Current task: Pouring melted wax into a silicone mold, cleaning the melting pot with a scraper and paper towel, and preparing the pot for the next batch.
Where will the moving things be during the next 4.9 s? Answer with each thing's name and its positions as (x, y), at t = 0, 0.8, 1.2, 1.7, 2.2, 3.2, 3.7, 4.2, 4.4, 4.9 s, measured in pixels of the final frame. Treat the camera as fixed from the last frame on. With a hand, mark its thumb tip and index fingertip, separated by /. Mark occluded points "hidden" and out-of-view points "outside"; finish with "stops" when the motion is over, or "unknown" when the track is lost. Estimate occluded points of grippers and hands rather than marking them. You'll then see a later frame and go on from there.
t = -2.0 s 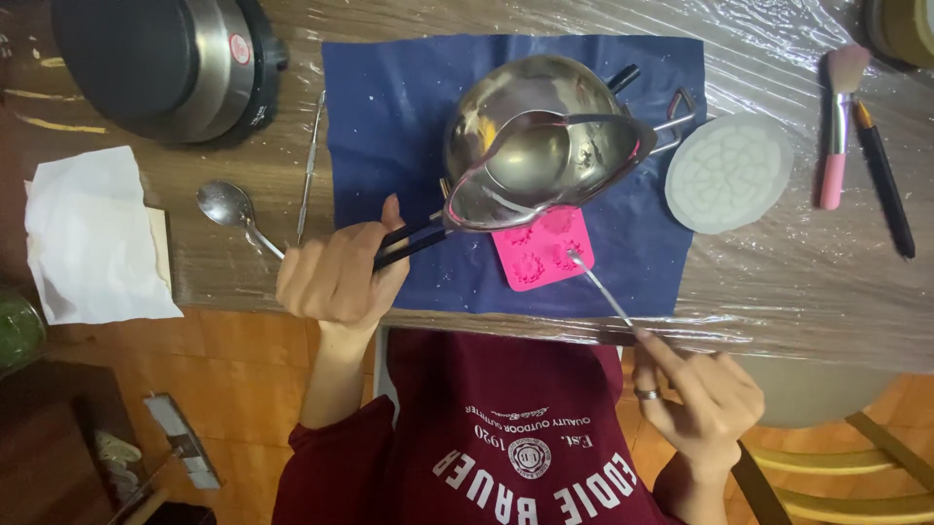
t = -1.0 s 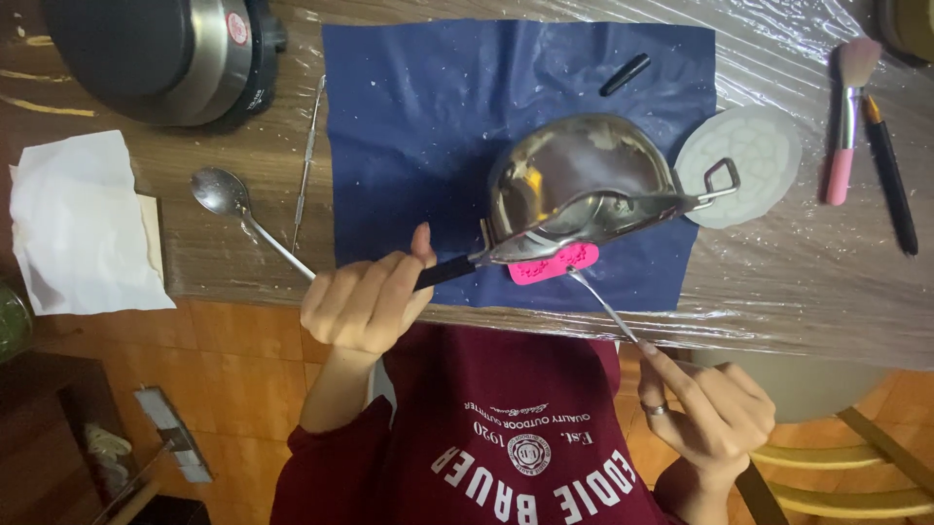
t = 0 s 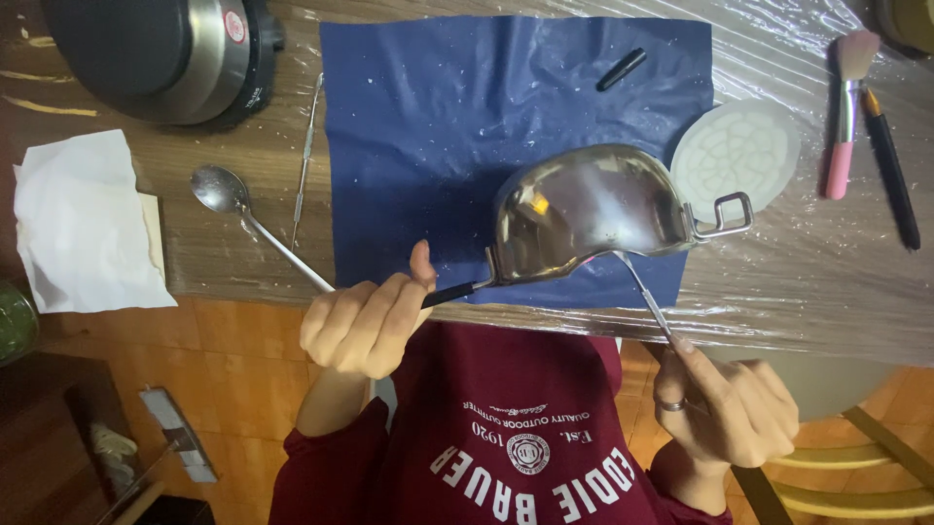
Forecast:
stainless steel melting pot with black handle: (588, 209) (590, 209) (589, 208) (590, 211) (592, 214) (595, 214) (593, 212) (588, 194) (582, 186) (535, 205)
thin metal scraper tool: (651, 303) (649, 304) (646, 303) (644, 305) (646, 305) (648, 307) (647, 306) (646, 305) (646, 304) (630, 300)
left hand: (414, 246)/(411, 285) (415, 248)/(409, 284) (412, 247)/(406, 284) (414, 247)/(409, 282) (416, 249)/(411, 285) (416, 249)/(412, 283) (417, 247)/(412, 283) (420, 240)/(418, 270) (417, 231)/(412, 261) (384, 256)/(382, 286)
right hand: (703, 352)/(683, 342) (695, 348)/(682, 344) (708, 354)/(680, 345) (702, 355)/(678, 346) (698, 359)/(680, 348) (703, 356)/(683, 349) (693, 357)/(682, 349) (698, 355)/(682, 351) (705, 352)/(681, 349) (681, 342)/(669, 342)

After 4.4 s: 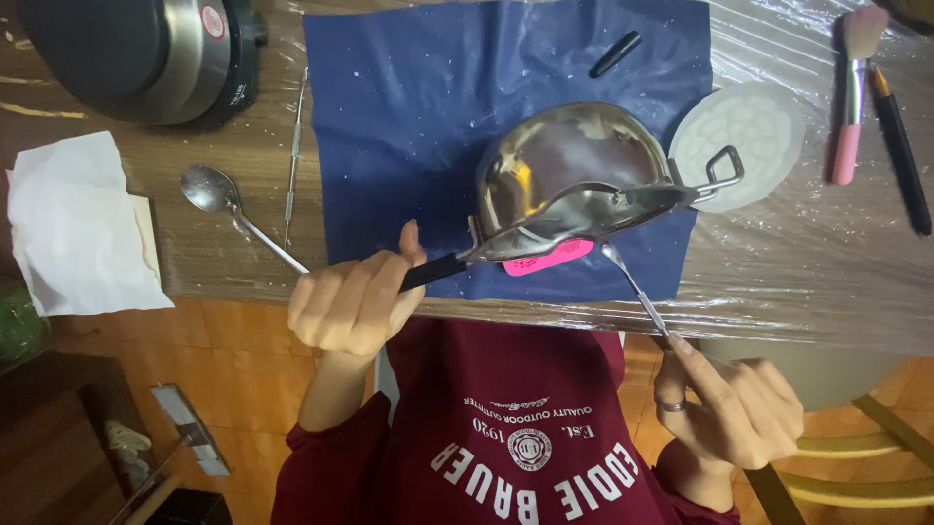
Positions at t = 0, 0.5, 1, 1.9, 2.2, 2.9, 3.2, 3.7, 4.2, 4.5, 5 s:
stainless steel melting pot with black handle: (574, 178) (526, 199) (517, 211) (529, 226) stops
thin metal scraper tool: (644, 298) (627, 294) (599, 298) (557, 303) (555, 290) (558, 294) (558, 292) (561, 297) (563, 303) (572, 304) (600, 303)
left hand: (404, 229)/(400, 260) (372, 254)/(371, 285) (363, 270)/(363, 300) stops
right hand: (705, 347)/(680, 344) (680, 337)/(667, 337) (673, 340)/(641, 341) (596, 347)/(591, 326) (598, 337)/(586, 307) (610, 346)/(595, 319) (607, 335)/(594, 314) (612, 353)/(600, 321) (617, 350)/(605, 330) (624, 342)/(611, 332) (664, 340)/(648, 346)

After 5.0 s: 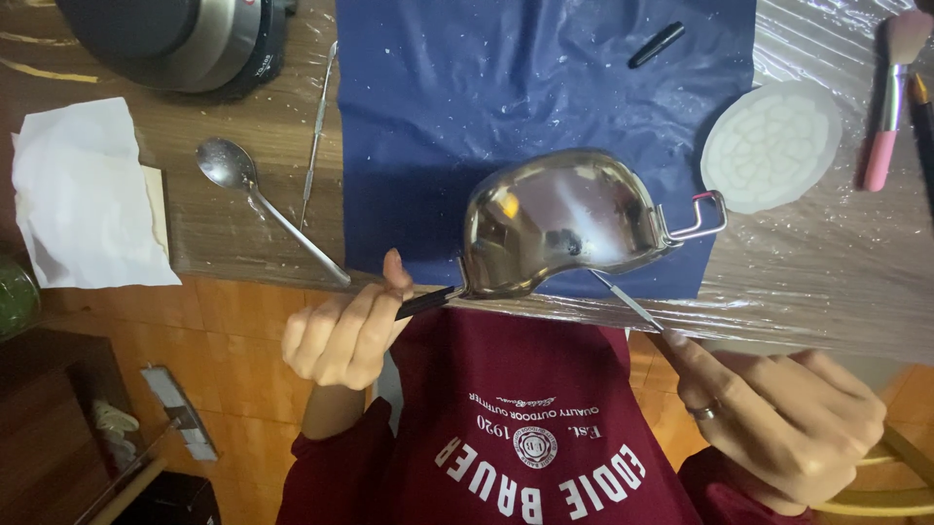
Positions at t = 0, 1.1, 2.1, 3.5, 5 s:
stainless steel melting pot with black handle: (559, 219) (557, 218) (560, 222) (551, 227) (522, 159)
thin metal scraper tool: (629, 302) (623, 299) (647, 300) (665, 300) (628, 273)
left hand: (384, 258)/(391, 289) (381, 257)/(383, 291) (383, 259)/(386, 292) (377, 261)/(380, 298) (356, 219)/(355, 254)
right hand: (696, 342)/(678, 347) (704, 337)/(670, 339) (700, 335)/(688, 325) (718, 356)/(711, 332) (696, 325)/(690, 320)

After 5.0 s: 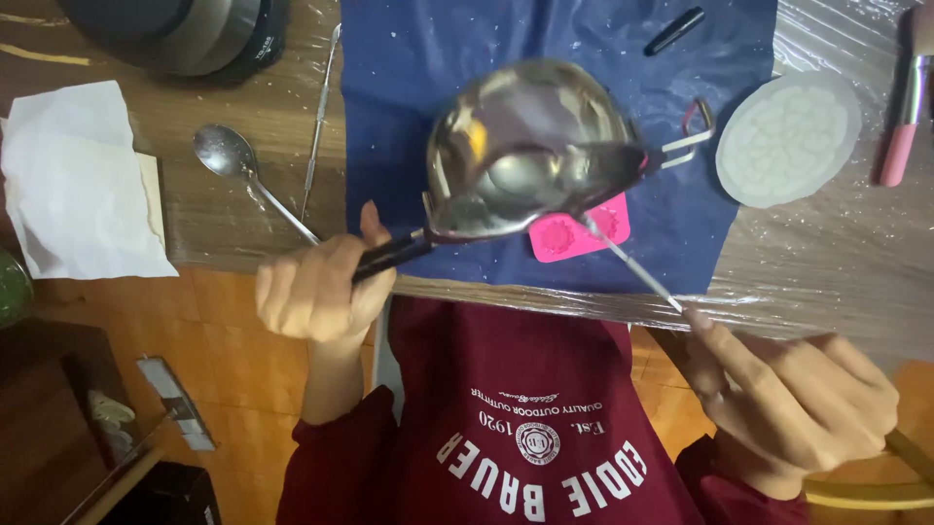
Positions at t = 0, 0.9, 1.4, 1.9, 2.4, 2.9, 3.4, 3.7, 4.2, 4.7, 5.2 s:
stainless steel melting pot with black handle: (533, 150) (534, 124) (531, 127) (530, 127) (529, 129) (530, 128) (526, 129) (529, 133) (530, 137) stops
thin metal scraper tool: (639, 270) (595, 287) (598, 288) (609, 280) (620, 278) (598, 286) (598, 267) (596, 267) (609, 269) (599, 267) (650, 264)
left hand: (361, 211)/(359, 248) (357, 190)/(356, 226) (357, 194)/(355, 225) (357, 196)/(353, 227) (354, 196)/(352, 226) (356, 194)/(354, 228) (356, 199)/(354, 230) stops
right hand: (710, 324)/(703, 318) (646, 321)/(685, 382) (653, 322)/(650, 334) (682, 327)/(655, 318) (677, 338)/(671, 328) (657, 319)/(653, 338) (659, 307)/(642, 301) (651, 304)/(645, 311) (665, 308)/(654, 312) (655, 312)/(644, 303) (676, 299)/(695, 300)

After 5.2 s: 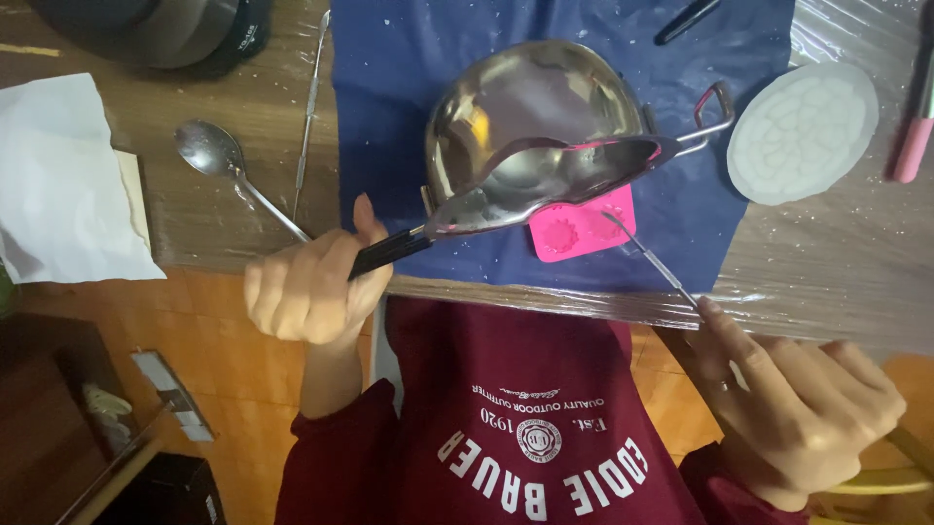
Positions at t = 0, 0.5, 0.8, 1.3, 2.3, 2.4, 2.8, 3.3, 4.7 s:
stainless steel melting pot with black handle: (539, 137) (537, 132) (536, 134) (549, 142) (555, 147) (552, 145) (543, 144) (549, 154) (561, 164)
thin metal scraper tool: (658, 265) (654, 275) (658, 274) (660, 279) (662, 281) (660, 279) (656, 282) (657, 293) (650, 289)
left hand: (353, 203)/(356, 238) (349, 198)/(357, 241) (347, 201)/(353, 244) (343, 206)/(353, 249) (341, 210)/(351, 252) (342, 207)/(350, 251) (339, 210)/(354, 249) (340, 221)/(356, 250) (346, 228)/(358, 262)
right hand: (685, 302)/(705, 305) (724, 322)/(718, 317) (730, 307)/(721, 317) (743, 320)/(718, 317) (713, 317)/(728, 323) (737, 316)/(725, 325) (720, 332)/(712, 327) (718, 359)/(715, 343) (701, 353)/(708, 347)

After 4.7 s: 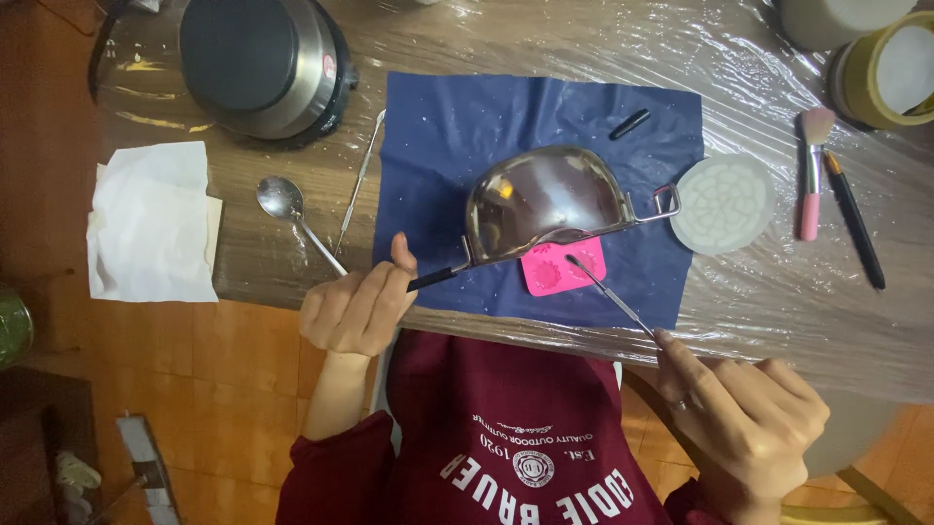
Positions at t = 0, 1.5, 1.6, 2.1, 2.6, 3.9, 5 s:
stainless steel melting pot with black handle: (546, 201) (546, 206) (546, 207) (545, 205) (540, 199) (566, 264) (564, 251)
thin metal scraper tool: (616, 299) (624, 298) (624, 298) (620, 299) (619, 303) (667, 343) (654, 333)
left hand: (394, 239)/(399, 267) (389, 243)/(398, 272) (390, 243)/(394, 276) (389, 240)/(393, 274) (389, 237)/(397, 261) (398, 280)/(407, 313) (404, 278)/(405, 323)
right hand: (657, 348)/(661, 341) (685, 340)/(666, 340) (692, 334)/(666, 336) (688, 337)/(665, 337) (665, 339)/(661, 340) (737, 391)/(711, 374) (746, 393)/(710, 383)

